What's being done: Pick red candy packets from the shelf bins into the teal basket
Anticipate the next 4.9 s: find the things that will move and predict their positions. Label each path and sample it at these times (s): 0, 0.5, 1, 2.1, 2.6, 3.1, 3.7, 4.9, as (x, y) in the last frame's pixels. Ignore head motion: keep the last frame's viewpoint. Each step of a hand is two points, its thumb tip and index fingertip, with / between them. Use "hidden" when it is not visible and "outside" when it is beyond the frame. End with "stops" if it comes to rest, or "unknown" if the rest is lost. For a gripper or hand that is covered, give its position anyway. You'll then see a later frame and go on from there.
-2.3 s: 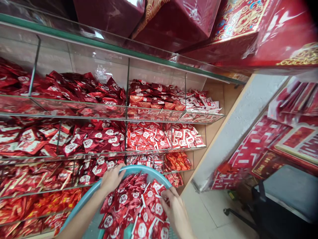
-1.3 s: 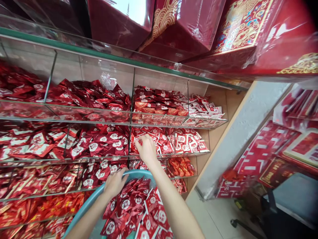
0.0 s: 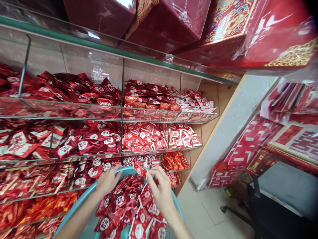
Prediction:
red candy packet with white label: (141, 171) (138, 176) (138, 181) (161, 191) hidden hidden hidden hidden
right hand: (150, 175)/(146, 178) (147, 176)/(146, 182) (146, 183)/(147, 189) (168, 190)/(169, 198) (170, 194)/(172, 202) (161, 179)/(162, 188) (136, 139)/(135, 135) (114, 148)/(112, 142)

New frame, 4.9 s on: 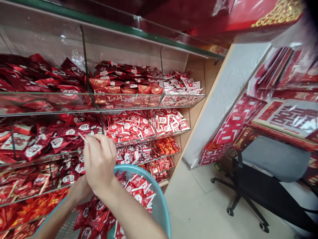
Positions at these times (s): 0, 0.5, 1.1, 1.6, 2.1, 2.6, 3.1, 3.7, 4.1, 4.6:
teal plastic basket: hidden hidden (105, 214) (116, 210) (117, 209) (116, 209) (117, 206) (117, 202) (116, 200) (118, 203)
red candy packet with white label: (83, 138) outside (103, 169) (133, 178) (145, 169) (140, 171) hidden hidden hidden hidden
right hand: (87, 143)/(84, 137) outside (106, 164)/(104, 166) (138, 170)/(137, 176) (150, 165)/(149, 167) (144, 173)/(141, 175) (143, 181)/(137, 180) (119, 131)/(116, 131) (107, 122)/(108, 125) (124, 121)/(123, 124)

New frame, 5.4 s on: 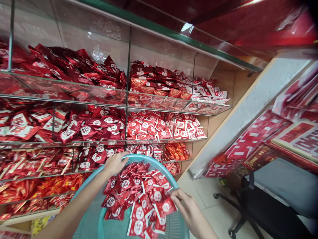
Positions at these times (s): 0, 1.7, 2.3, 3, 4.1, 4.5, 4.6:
red candy packet with white label: hidden hidden hidden (143, 122) (128, 175) (121, 177) (122, 175)
left hand: (128, 157)/(128, 153) (125, 158)/(127, 154) (125, 158)/(127, 155) (126, 158)/(128, 155) (129, 162)/(130, 167) (127, 170)/(127, 170) (127, 169)/(127, 169)
right hand: (172, 196)/(172, 202) (158, 204)/(163, 209) (145, 123)/(145, 124) (142, 120)/(141, 123) (135, 184)/(130, 183) (129, 184)/(125, 185) (129, 181)/(126, 180)

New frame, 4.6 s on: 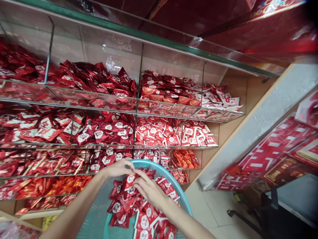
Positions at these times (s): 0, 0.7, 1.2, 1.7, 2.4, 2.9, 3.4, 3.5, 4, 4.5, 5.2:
teal plastic basket: (135, 207) (135, 209) (136, 209) (134, 211) (135, 213) (135, 213) (135, 212) (136, 212) (136, 210) (136, 205) (138, 199)
red candy packet with white label: (131, 179) (133, 179) (135, 178) (135, 182) (175, 231) (176, 224) hidden hidden hidden hidden hidden
left hand: (135, 173)/(135, 173) (136, 169)/(135, 172) (136, 168)/(135, 171) (135, 171)/(135, 172) (138, 168)/(137, 171) stops
right hand: (137, 186)/(134, 185) (138, 179)/(141, 187) (140, 180)/(142, 189) (141, 182)/(142, 190) (182, 227)/(191, 234) (187, 212)/(182, 211) (176, 227)/(173, 226) (172, 231)/(172, 227) (170, 228)/(170, 224) (165, 213)/(171, 208) (156, 121)/(155, 122)

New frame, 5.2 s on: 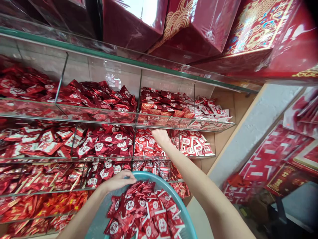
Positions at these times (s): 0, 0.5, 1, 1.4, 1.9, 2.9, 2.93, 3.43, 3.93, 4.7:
teal plastic basket: (138, 215) (139, 215) (139, 215) (139, 217) (137, 227) (137, 227) (137, 227) (136, 227) (138, 220) (140, 214)
red candy packet with white label: hidden hidden hidden (155, 144) (163, 188) (168, 199) (168, 199) hidden hidden hidden
right hand: (155, 132)/(154, 133) (154, 129)/(151, 124) unknown

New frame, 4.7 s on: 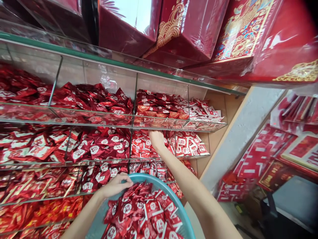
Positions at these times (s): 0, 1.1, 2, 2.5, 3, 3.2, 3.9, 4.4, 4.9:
teal plastic basket: (137, 216) (134, 229) (134, 229) (134, 226) (135, 221) (136, 220) (136, 216) (135, 227) (134, 231)
red candy packet with white label: hidden hidden hidden hidden hidden hidden hidden (144, 135) (173, 207)

